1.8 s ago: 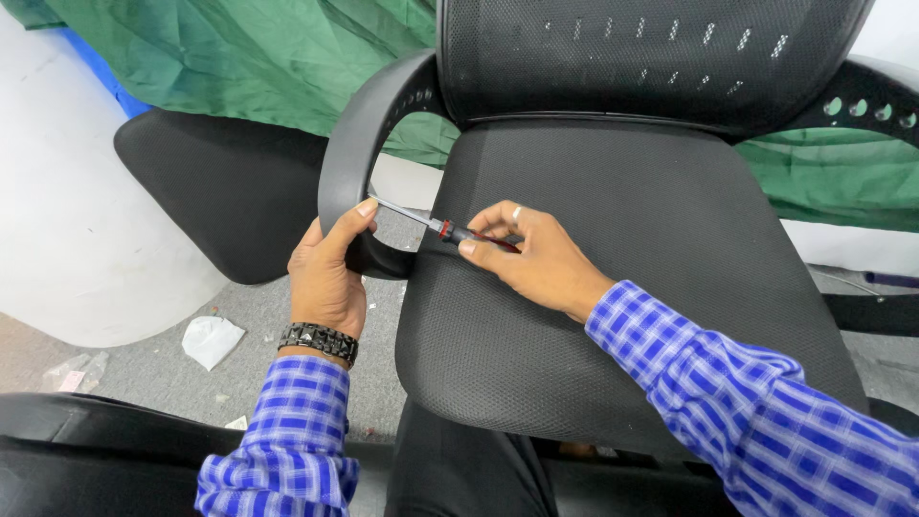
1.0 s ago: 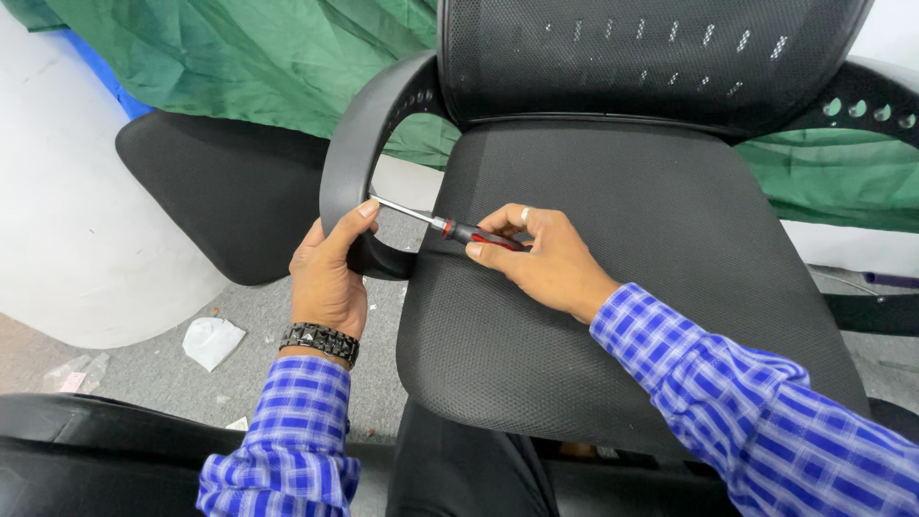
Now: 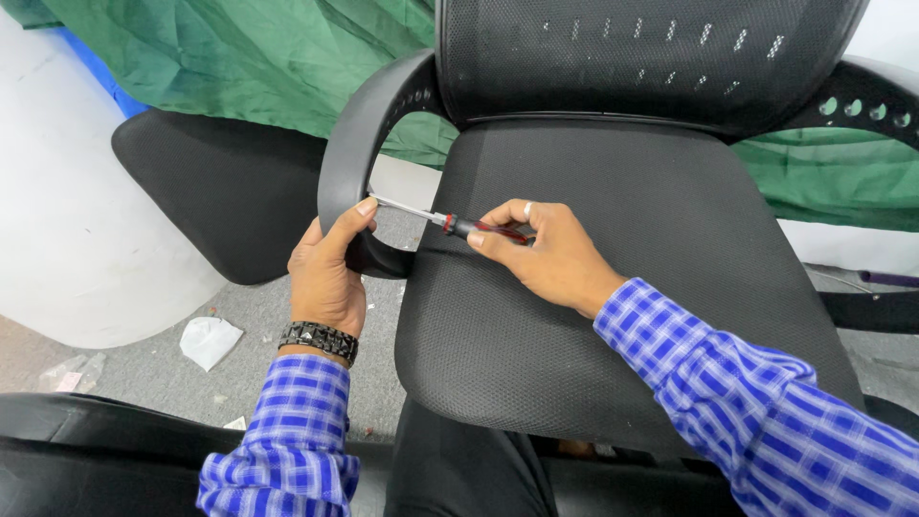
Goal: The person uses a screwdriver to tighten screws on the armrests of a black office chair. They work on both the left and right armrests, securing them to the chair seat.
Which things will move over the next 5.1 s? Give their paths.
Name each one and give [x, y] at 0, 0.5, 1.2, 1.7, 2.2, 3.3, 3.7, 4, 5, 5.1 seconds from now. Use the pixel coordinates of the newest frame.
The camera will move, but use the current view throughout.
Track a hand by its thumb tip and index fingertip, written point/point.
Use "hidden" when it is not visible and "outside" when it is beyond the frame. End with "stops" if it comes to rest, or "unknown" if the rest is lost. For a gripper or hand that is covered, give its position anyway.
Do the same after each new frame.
right hand: [474, 244]/[482, 236] [472, 243]/[484, 238] [468, 241]/[486, 223] [473, 239]/[486, 237] [470, 242]/[483, 238] [470, 245]/[484, 220] [472, 238]/[483, 230] [475, 250]/[489, 230] [476, 254]/[490, 215] [477, 254]/[492, 220]

